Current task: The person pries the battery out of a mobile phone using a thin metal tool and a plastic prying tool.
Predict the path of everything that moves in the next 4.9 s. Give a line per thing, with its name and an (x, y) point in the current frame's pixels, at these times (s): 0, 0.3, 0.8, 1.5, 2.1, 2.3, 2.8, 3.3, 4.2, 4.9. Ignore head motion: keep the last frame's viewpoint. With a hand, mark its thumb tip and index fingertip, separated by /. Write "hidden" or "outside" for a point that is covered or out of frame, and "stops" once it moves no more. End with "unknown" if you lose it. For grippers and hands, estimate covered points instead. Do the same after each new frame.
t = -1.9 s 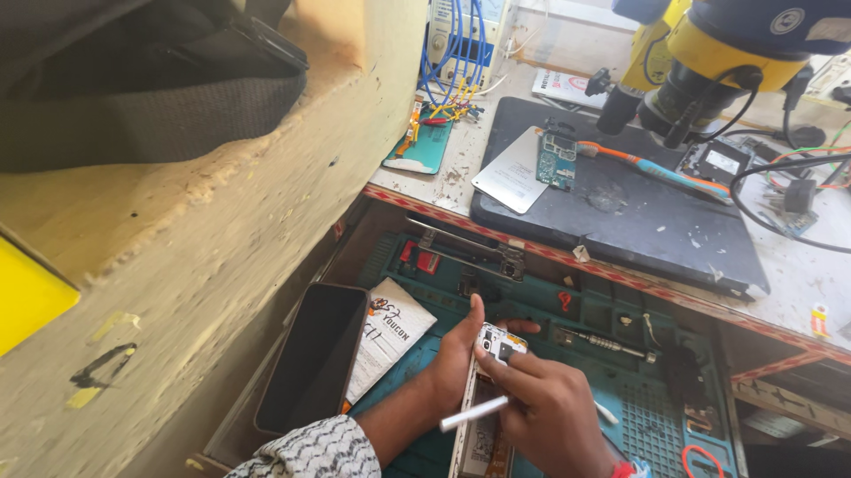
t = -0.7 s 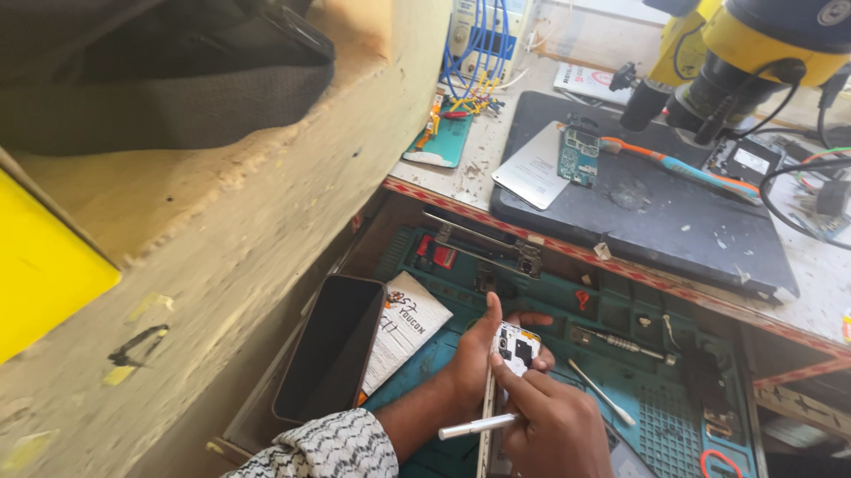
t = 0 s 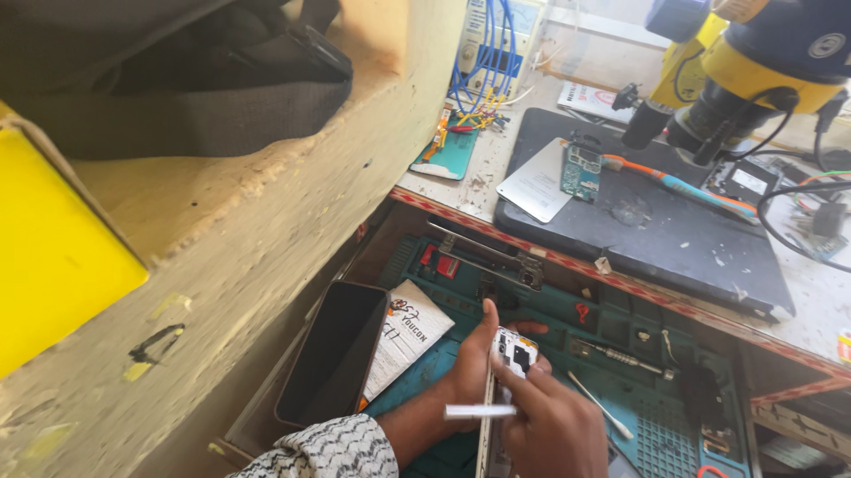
opened white phone with exposed battery: (501, 409) (504, 413) (501, 412) (511, 408) (509, 389) (503, 376) (496, 375) (496, 377) (475, 419) (472, 425)
thin silver metal blade tool: (485, 412) (483, 437) (485, 415) (587, 375) (604, 402) (598, 409) (580, 429) stops
orange and blue toothbrush: (678, 185) (678, 185) (678, 185) (678, 185) (678, 185) (678, 185) (678, 185) (673, 168) (581, 363) (559, 359)
left hand: (483, 299)/(543, 330) (488, 297)/(550, 330) (484, 296)/(543, 329) (490, 294)/(553, 330) (487, 305)/(550, 306) (467, 284)/(532, 290) (472, 287)/(525, 292) (460, 276)/(534, 294) (509, 301)/(551, 364) (505, 300)/(537, 372)
right hand: (519, 403)/(496, 358) (519, 414)/(491, 368) (517, 403)/(491, 356) (593, 381)/(578, 331) (577, 386)/(572, 366) (534, 394)/(538, 389) (631, 255)/(635, 248) (676, 182)/(686, 171) (536, 381)/(514, 359) (514, 393)/(492, 377)

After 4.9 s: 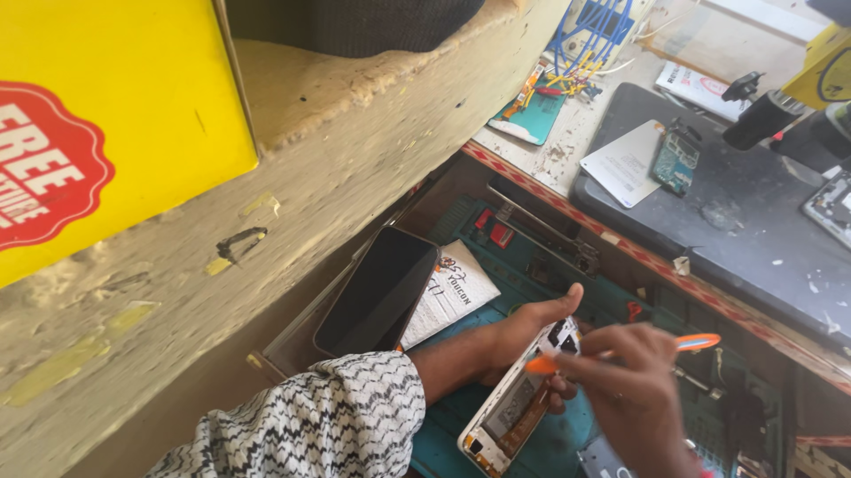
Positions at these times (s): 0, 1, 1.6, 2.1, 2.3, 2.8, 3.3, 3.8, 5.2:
orange and blue toothbrush: (625, 353) (588, 379) (599, 374) (583, 391) (599, 375) (588, 383) (613, 358) (598, 368) (657, 320)
left hand: (575, 282)/(598, 361) (571, 283)/(599, 344) (570, 282)/(599, 344) (568, 281)/(598, 339) (564, 283)/(593, 336) (566, 282)/(595, 336) (569, 284)/(587, 351) (551, 271)/(598, 328) (557, 275)/(604, 354)
right hand: (571, 376)/(554, 356) (545, 393)/(513, 394) (541, 389)/(521, 386) (514, 397)/(500, 401) (541, 389)/(513, 378) (518, 397)/(505, 392) (536, 372)/(536, 351) (526, 396)/(524, 377) (586, 334)/(590, 316)

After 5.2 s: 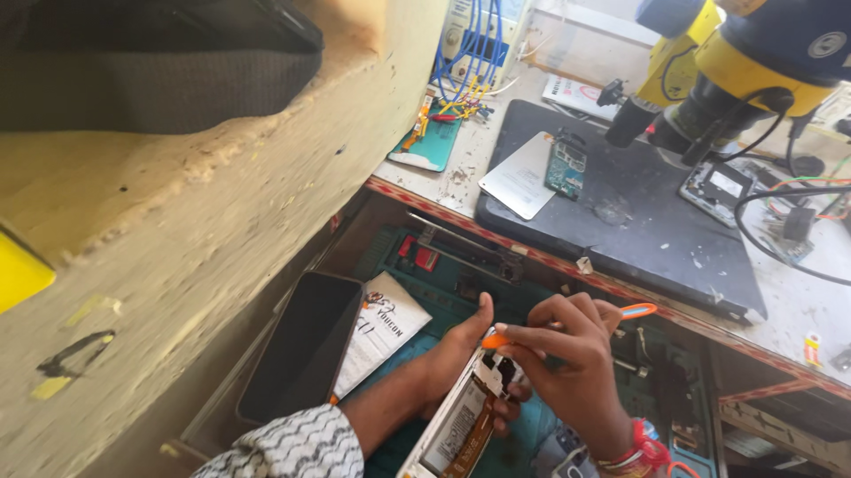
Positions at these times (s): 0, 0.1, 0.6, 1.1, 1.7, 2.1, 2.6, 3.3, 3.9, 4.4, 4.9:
opened white phone with exposed battery: (464, 417) (461, 414) (456, 420) (458, 435) (457, 438) (458, 435) (455, 435) (460, 427) (456, 434) (447, 436) (451, 438)
orange and blue toothbrush: (570, 325) (572, 339) (582, 338) (550, 364) (528, 385) (553, 368) (551, 374) (577, 347) (544, 373) (489, 423) (514, 406)
left hand: (480, 293)/(530, 364) (491, 291)/(540, 370) (503, 302)/(545, 388) (503, 311)/(545, 374) (507, 318)/(539, 382) (501, 320)/(531, 395) (506, 315)/(532, 390) (506, 313)/(534, 392) (506, 319)/(539, 377) (515, 364)/(536, 381) (517, 357)/(529, 375)
right hand: (507, 350)/(506, 333) (512, 362)/(505, 352) (513, 369)/(511, 350) (481, 414)/(479, 398) (466, 437)/(466, 417) (490, 405)/(489, 391) (484, 410)/(487, 399) (514, 367)/(518, 356) (474, 423)/(473, 404) outside/(418, 468) (449, 454)/(441, 436)

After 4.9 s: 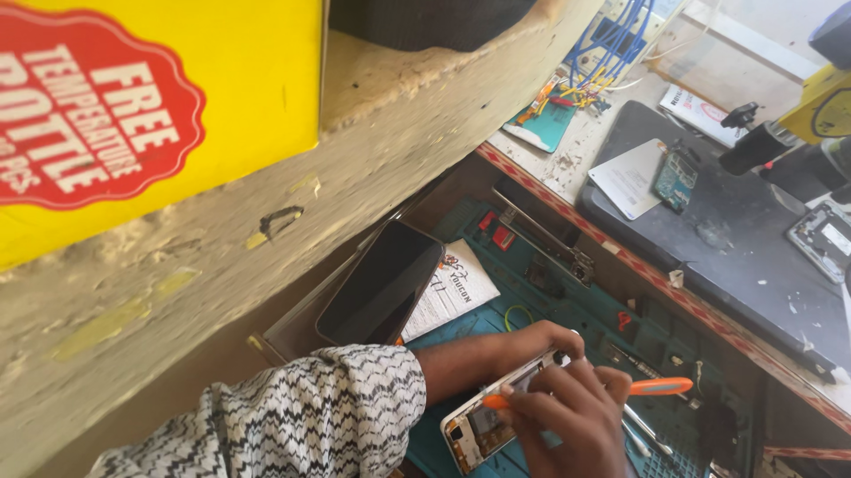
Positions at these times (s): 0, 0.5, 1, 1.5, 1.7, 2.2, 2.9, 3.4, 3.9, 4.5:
opened white phone with exposed battery: (500, 412) (504, 408) (501, 404) (503, 405) (508, 406) (504, 410) (504, 402) (513, 394) (522, 403) (521, 397)
orange and blue toothbrush: (588, 393) (570, 399) (572, 392) (579, 395) (567, 399) (588, 391) (583, 391) (545, 417) (732, 390) (649, 401)
left hand: (582, 351)/(590, 371) (581, 352)/(588, 370) (582, 345)/(588, 363) (580, 348)/(590, 362) (582, 351)/(591, 364) (582, 347)/(587, 365) (580, 346)/(591, 361) (578, 349)/(591, 362) (601, 346)/(610, 361) (586, 336)/(600, 349)
right hand: (512, 422)/(509, 404) (488, 423)/(491, 411) (495, 404)/(490, 393) (507, 404)/(504, 386) (497, 429)/(495, 411) (514, 397)/(512, 377) (514, 407)/(515, 385) (473, 443)/(474, 416) (646, 362)/(661, 344) (655, 438)/(658, 420)

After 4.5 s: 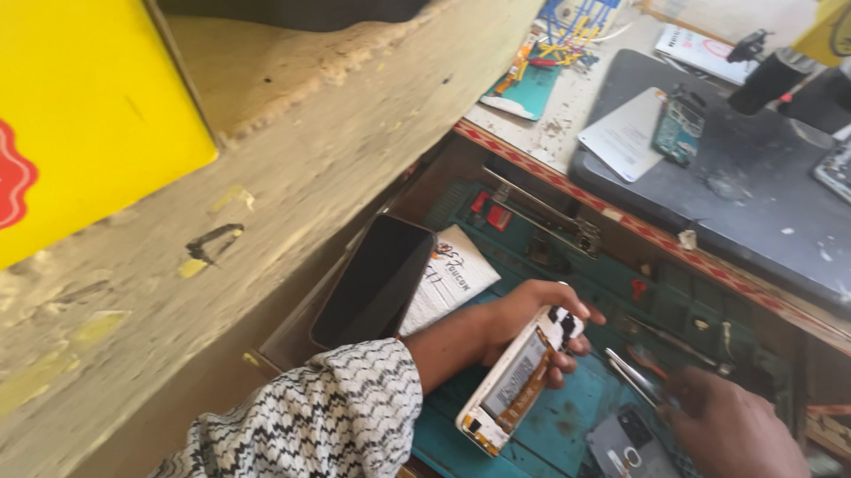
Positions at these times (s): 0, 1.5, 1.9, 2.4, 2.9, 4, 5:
opened white phone with exposed battery: (520, 380) (521, 380) (521, 379) (518, 382) (515, 384) (521, 378) (549, 347)
thin silver metal blade tool: (634, 381) (587, 341) (584, 339) (575, 335) (564, 334) (528, 449) (591, 475)
orange and blue toothbrush: (658, 372) (695, 407) stops
left hand: (582, 311)/(599, 323) (586, 303)/(593, 336) (584, 307)/(590, 332) (581, 305)/(592, 325) (576, 296)/(587, 326) (578, 306)/(597, 318) (549, 282)/(568, 261)
right hand: (666, 409)/(669, 390) (590, 338)/(600, 321) (581, 329)/(598, 320) (569, 329)/(585, 316) (541, 347)/(553, 327) (508, 431)/(521, 419) (575, 457)/(596, 454)

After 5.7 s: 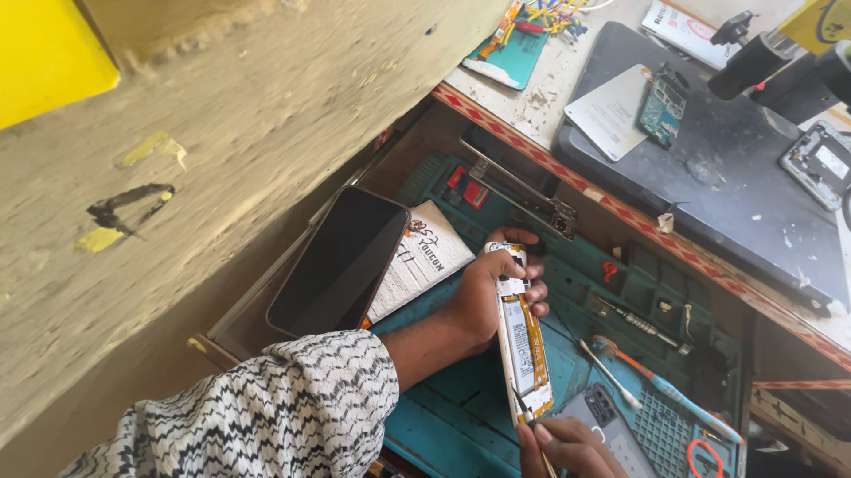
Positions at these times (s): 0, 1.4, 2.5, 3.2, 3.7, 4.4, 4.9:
thin silver metal blade tool: (540, 445) (580, 456) (554, 441) (558, 414) (560, 399) (554, 412) (551, 408)
right hand: (524, 422)/(547, 434) (541, 413)/(543, 424) (535, 414)/(545, 416) (521, 382)/(533, 386) (519, 363)/(533, 363) (509, 358)/(525, 364) (505, 349)/(525, 357)

